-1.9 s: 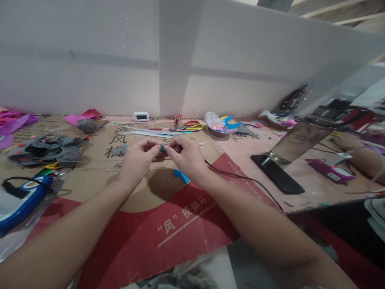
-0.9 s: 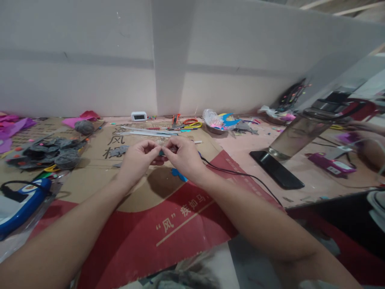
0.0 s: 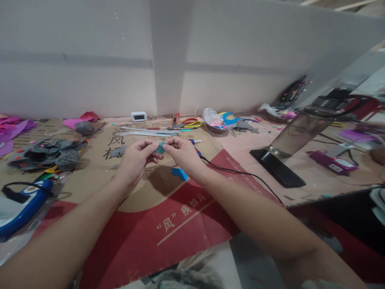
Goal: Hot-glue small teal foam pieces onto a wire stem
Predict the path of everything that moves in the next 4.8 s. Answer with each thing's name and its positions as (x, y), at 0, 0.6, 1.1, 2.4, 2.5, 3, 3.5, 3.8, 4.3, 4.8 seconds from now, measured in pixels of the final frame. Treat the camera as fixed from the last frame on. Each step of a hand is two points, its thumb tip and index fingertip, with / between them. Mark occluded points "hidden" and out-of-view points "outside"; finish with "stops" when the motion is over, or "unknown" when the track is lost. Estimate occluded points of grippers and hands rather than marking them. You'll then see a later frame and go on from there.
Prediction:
small teal foam piece: (161, 148) (162, 148) (163, 147) (154, 138) (150, 136) (154, 140) (153, 142) stops
blue hot glue gun: (196, 149) (196, 149) (196, 149) (196, 149) (196, 149) (182, 143) (185, 129) (177, 140) (174, 143) (175, 144)
left hand: (160, 144)/(157, 148) (145, 145)/(143, 148) (162, 144)/(163, 144) (151, 137)/(149, 140) (148, 136)/(146, 139) (150, 138)/(148, 144) stops
right hand: (161, 145)/(165, 147) (162, 144)/(168, 148) (164, 144)/(167, 148) (154, 162)/(154, 167) (158, 154)/(158, 160) (186, 152)/(187, 151) (182, 146)/(184, 141) (177, 153)/(175, 147) (176, 155)/(172, 149) (176, 155)/(171, 145)

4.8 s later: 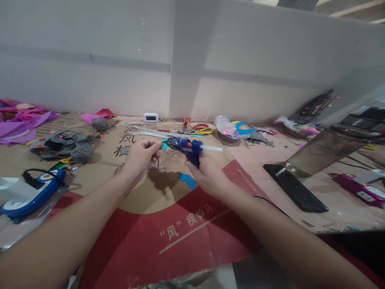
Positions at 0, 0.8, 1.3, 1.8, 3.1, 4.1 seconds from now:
blue hot glue gun: (189, 149) (191, 147) (197, 143) (196, 150) (206, 154) (206, 154)
left hand: (163, 142)/(160, 147) (164, 143)/(161, 147) (165, 144)/(163, 148) (165, 141)/(163, 145) (168, 142)/(165, 144) (170, 145)/(170, 146)
right hand: (187, 160)/(183, 149) (189, 158)/(185, 147) (193, 157)/(194, 153) (192, 150)/(196, 154) (174, 145)/(175, 149) (175, 143)/(177, 149)

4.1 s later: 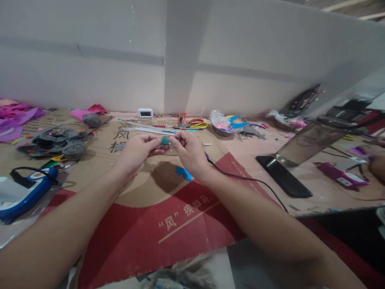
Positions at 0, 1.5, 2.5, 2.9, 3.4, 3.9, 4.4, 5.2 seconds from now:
small teal foam piece: (165, 141) (166, 148) (167, 148) (167, 148) (166, 152) (163, 149) (167, 153) (111, 116)
left hand: (165, 139)/(165, 141) (168, 145)/(167, 147) (169, 144)/(167, 146) (166, 143)/(169, 141) (169, 149)/(168, 151) (165, 147)/(163, 148) (167, 151)/(168, 152) (108, 115)/(106, 114)
right hand: (170, 137)/(172, 144) (168, 142)/(170, 143) (167, 143)/(171, 145) (168, 142)/(172, 144) (166, 147)/(168, 148) (165, 145)/(166, 146) (166, 143)/(169, 150) (163, 145)/(163, 152)

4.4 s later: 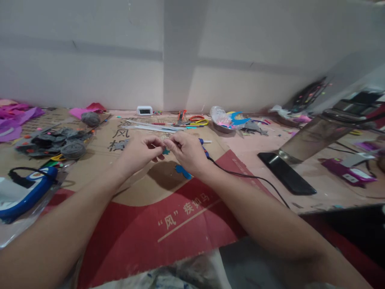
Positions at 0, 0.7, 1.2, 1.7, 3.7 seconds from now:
small teal foam piece: (165, 151) (109, 114) (112, 120) (126, 121) (144, 124)
blue hot glue gun: (202, 146) (202, 146) (202, 146) (202, 146) (189, 133)
gray yarn strand: hidden (140, 131) (167, 140) (146, 190) (153, 199)
left hand: (166, 149)/(167, 150) (105, 113)/(103, 112) (108, 118)/(107, 117) (122, 118)/(119, 119) (138, 123)/(138, 124)
right hand: (165, 141)/(168, 148) (161, 143)/(161, 150) unknown

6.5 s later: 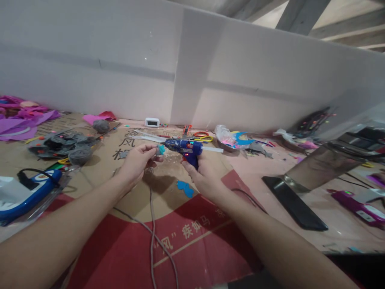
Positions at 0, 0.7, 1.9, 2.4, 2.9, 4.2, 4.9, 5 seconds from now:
small teal foam piece: (161, 149) (161, 150) (162, 150) (158, 146) (161, 146) (175, 159) (175, 165) (173, 163)
blue hot glue gun: (188, 149) (185, 152) (185, 153) (187, 150) (193, 160) hidden hidden hidden
gray yarn strand: (153, 215) (153, 218) (154, 219) (153, 218) (153, 218) (157, 228) stops
left hand: (160, 149)/(158, 149) (160, 147)/(159, 149) (161, 147)/(159, 149) (157, 145)/(155, 147) (157, 146)/(157, 147) (175, 158)/(174, 156) (173, 164)/(175, 164) (174, 161)/(172, 161)
right hand: (183, 160)/(181, 154) (181, 162)/(179, 151) (181, 164)/(179, 152) (183, 161)/(182, 156) (199, 159)/(205, 164) (178, 151)/(177, 155) (176, 152)/(180, 165) (175, 154)/(180, 167)

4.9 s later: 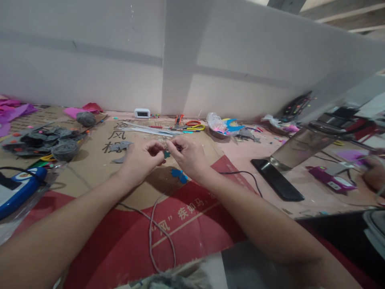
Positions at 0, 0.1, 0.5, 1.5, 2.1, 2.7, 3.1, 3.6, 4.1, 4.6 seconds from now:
small teal foam piece: (167, 154) (165, 152) (163, 150) (164, 150) (162, 146) (154, 139) (149, 136) (150, 137) stops
blue hot glue gun: hidden hidden hidden (196, 147) (196, 147) (196, 147) (191, 146) (185, 144) (181, 129) (175, 135)
left hand: (164, 153)/(167, 153) (165, 150)/(164, 150) (164, 146)/(160, 147) (166, 148)/(164, 148) (161, 142)/(157, 145) (154, 136)/(149, 139) (147, 132)/(144, 137) stops
right hand: (167, 141)/(172, 153) (166, 143)/(172, 155) (164, 147)/(169, 156) (165, 147)/(171, 157) (165, 147)/(166, 158) (161, 159)/(162, 167) (170, 147)/(173, 157) (189, 152)/(190, 154) (180, 145)/(181, 138) (178, 148)/(174, 134)

